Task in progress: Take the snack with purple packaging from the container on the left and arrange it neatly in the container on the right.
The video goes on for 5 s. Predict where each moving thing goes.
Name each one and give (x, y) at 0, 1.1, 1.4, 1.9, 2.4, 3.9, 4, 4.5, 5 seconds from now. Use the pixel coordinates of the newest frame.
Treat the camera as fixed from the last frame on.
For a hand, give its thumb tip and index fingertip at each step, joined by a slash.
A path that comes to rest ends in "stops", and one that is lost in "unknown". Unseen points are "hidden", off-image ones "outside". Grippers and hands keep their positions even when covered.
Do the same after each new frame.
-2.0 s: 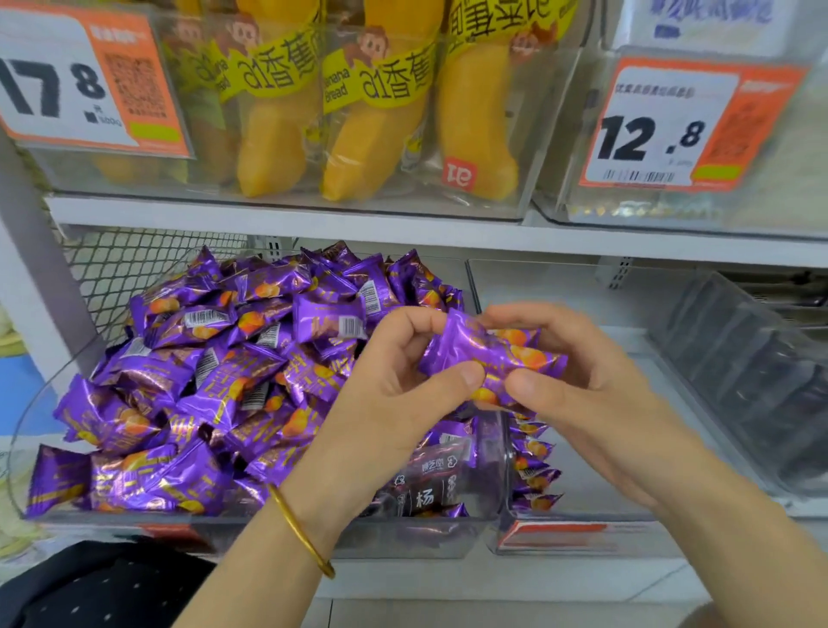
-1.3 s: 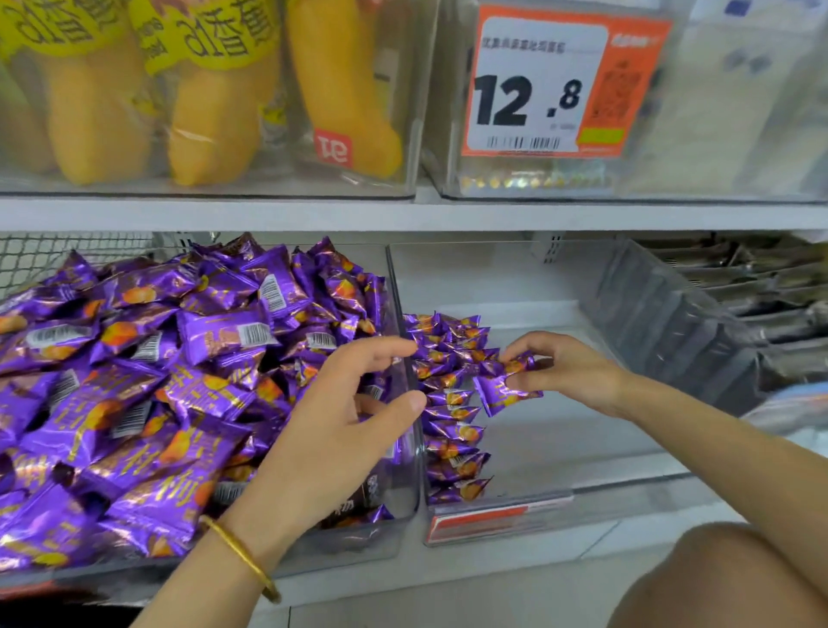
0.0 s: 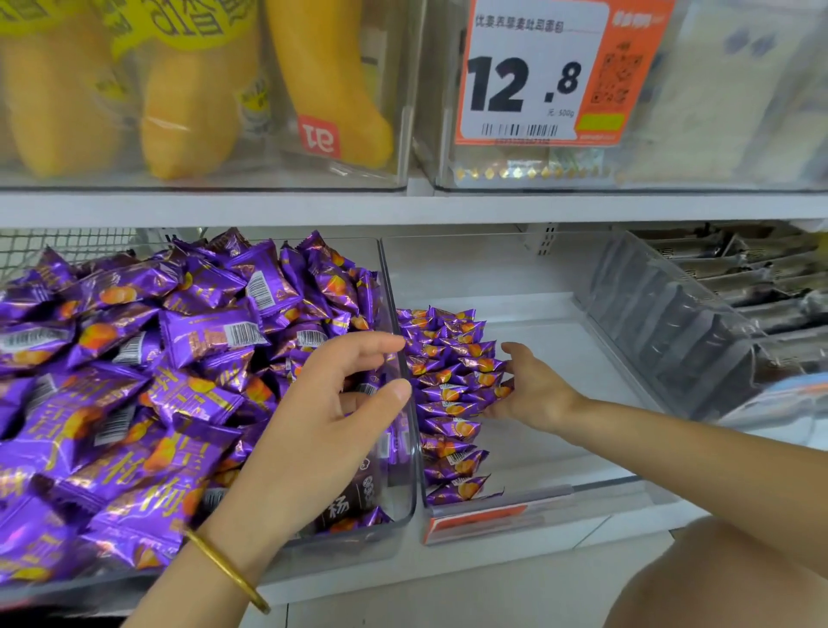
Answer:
bunch of purple snack packets: hidden (214, 387) (187, 373) (193, 351) (155, 339) (247, 346) (250, 354) (255, 348) (279, 346)
left hand: (401, 381)/(411, 336) (247, 468)/(252, 394) (234, 392)/(215, 331) (170, 329)/(192, 311) (135, 319)/(137, 308) (243, 396)/(234, 291) (267, 395)/(245, 292) (282, 387)/(242, 268) (293, 378)/(250, 261)
right hand: (473, 406)/(500, 342) (296, 418)/(289, 384) (290, 392)/(295, 332) (241, 332)/(224, 322) (258, 375)/(286, 362) (301, 366)/(275, 334) (290, 370)/(266, 340) (286, 358)/(256, 329) (292, 398)/(284, 324)

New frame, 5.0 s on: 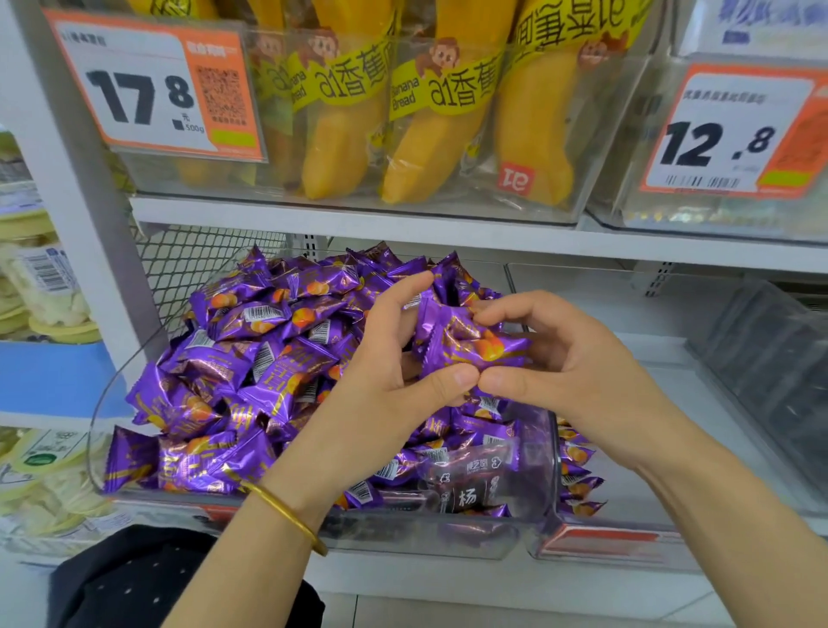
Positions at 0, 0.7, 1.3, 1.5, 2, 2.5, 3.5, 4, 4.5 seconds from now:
bunch of purple snack packets: (468, 343) (660, 445) (631, 461) (627, 462) (628, 463) (627, 465) (623, 464) (628, 479) (637, 489)
left hand: (478, 370)/(449, 273) (558, 420)/(569, 352) (568, 426)/(567, 360) (563, 423)/(563, 359) (554, 426)/(564, 358) (558, 430)/(564, 366) (539, 395)/(551, 348) (382, 340)/(397, 308) (548, 399)/(560, 374)
right hand: (477, 386)/(474, 326) (666, 469)/(659, 431) (625, 481)/(625, 444) (616, 481)/(634, 437) (612, 493)/(633, 435) (601, 494)/(639, 465) (606, 495)/(633, 468) (556, 377)/(556, 362) (664, 506)/(640, 492)

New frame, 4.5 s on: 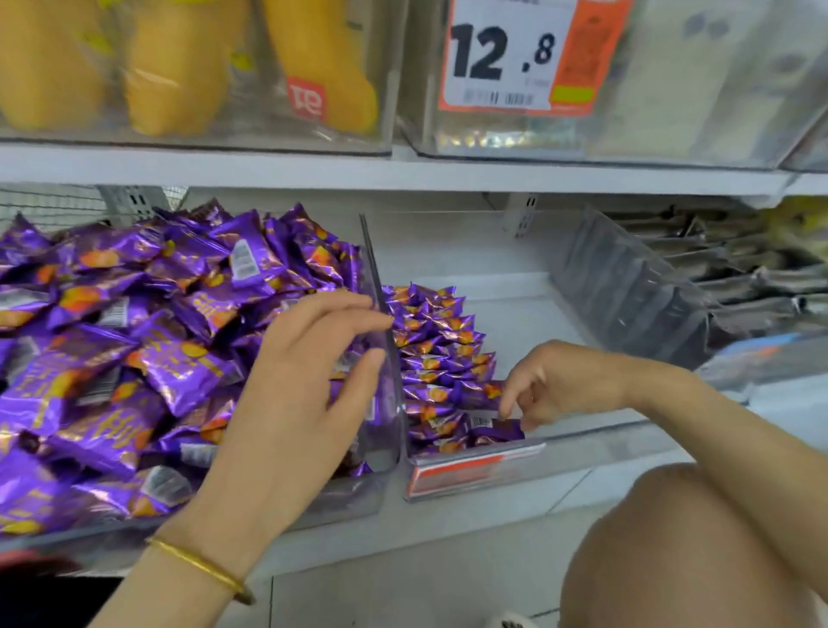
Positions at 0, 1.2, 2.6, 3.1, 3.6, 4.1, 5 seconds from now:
bunch of purple snack packets: (492, 417) (494, 414) (483, 397) stops
bunch of purple snack packets: hidden hidden hidden hidden (290, 247) (297, 273) (310, 323)
left hand: (376, 349)/(394, 321) (396, 354)/(421, 325) (397, 349)/(421, 322) (255, 316)/(271, 291) (205, 315)/(217, 284) (212, 322)/(226, 285) (256, 329)/(254, 338)
right hand: (519, 426)/(499, 419) (497, 428)/(500, 412) (499, 374)/(511, 373) (367, 279)/(352, 266) (280, 286)/(269, 215) (282, 322)/(289, 267) (289, 351)/(275, 292)

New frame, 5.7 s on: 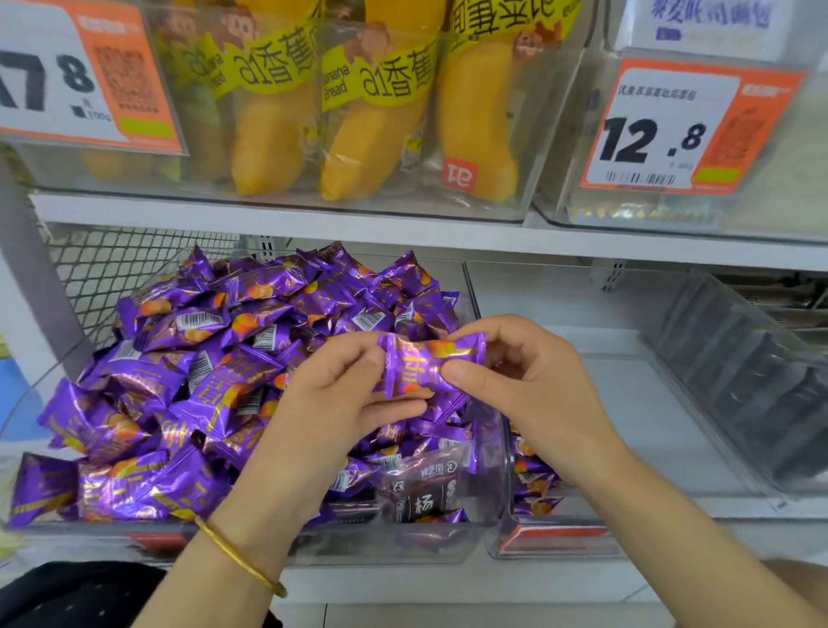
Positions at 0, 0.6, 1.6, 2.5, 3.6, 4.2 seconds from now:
bunch of purple snack packets: (431, 364) (370, 339) (403, 358) (640, 395) (629, 508) (627, 501)
left hand: (385, 346)/(415, 347) (361, 338)/(360, 313) (403, 358)/(396, 326) (659, 412)/(612, 358) (569, 463)/(593, 496) (574, 477)/(616, 479)
right hand: (444, 373)/(445, 344) (425, 405)/(471, 383) (444, 363)/(445, 364) (644, 447)/(608, 362) (662, 535)/(619, 481) (642, 490)/(629, 489)

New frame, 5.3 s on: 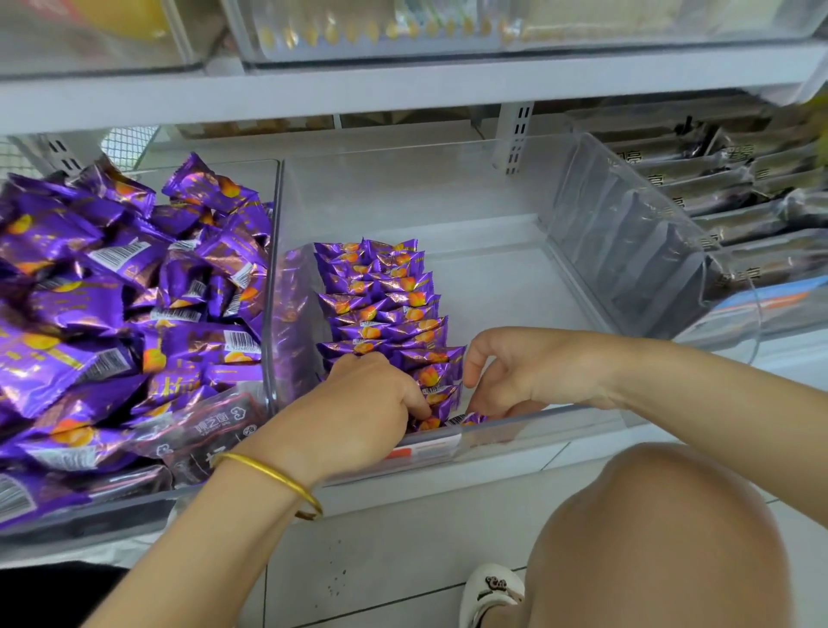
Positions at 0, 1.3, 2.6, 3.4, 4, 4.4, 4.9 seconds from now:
bunch of purple snack packets: (446, 408) (425, 402) stops
bunch of purple snack packets: hidden (65, 310) (49, 324) outside outside (355, 224) (439, 248)
left hand: (385, 389)/(442, 403) (98, 392)/(133, 368) (92, 309)/(122, 302) outside (57, 261)/(106, 245) (277, 247)/(322, 217) (302, 278)/(339, 256)
right hand: (482, 411)/(468, 386) (111, 352)/(115, 299) (135, 293)/(118, 244) (28, 388)/(67, 365) (81, 425)/(84, 347) (409, 297)/(439, 242) (461, 282)/(457, 255)

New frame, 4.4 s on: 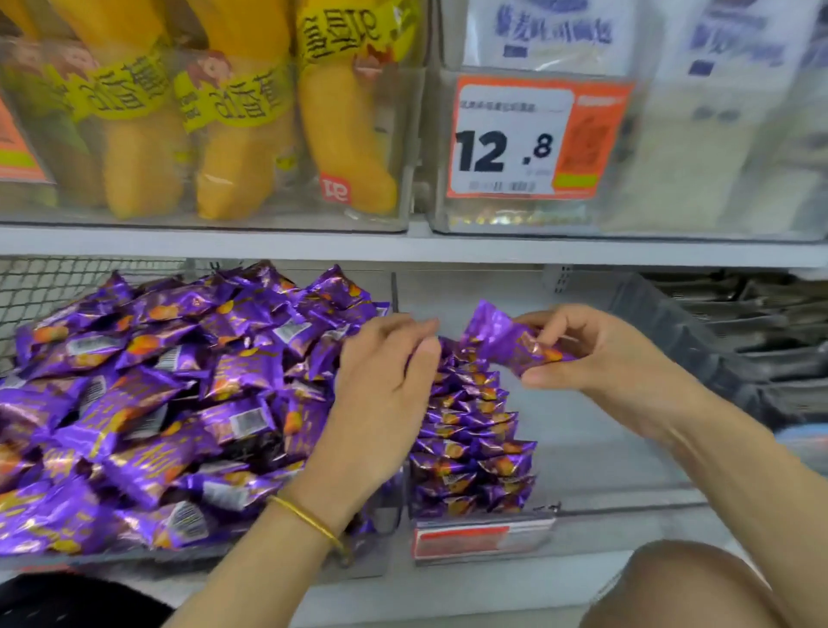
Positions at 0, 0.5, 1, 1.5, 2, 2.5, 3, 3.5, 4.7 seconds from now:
bunch of purple snack packets: hidden hidden hidden hidden (329, 363) (310, 344) (304, 341) (262, 333) (367, 351)
left hand: (439, 349)/(450, 325) (428, 369)/(451, 355) (430, 369)/(454, 359) (328, 329)/(357, 305) (337, 378)/(328, 331) (288, 330)/(287, 338) (296, 327)/(302, 321) (259, 316)/(254, 307) (373, 391)/(357, 321)
right hand: (519, 396)/(549, 356) (524, 384)/(523, 360) (508, 372)/(530, 345) (510, 370)/(534, 323) (374, 339)/(351, 305) (391, 357)/(391, 327) (400, 364)/(354, 334) (327, 446)/(356, 399) (370, 394)/(355, 306)

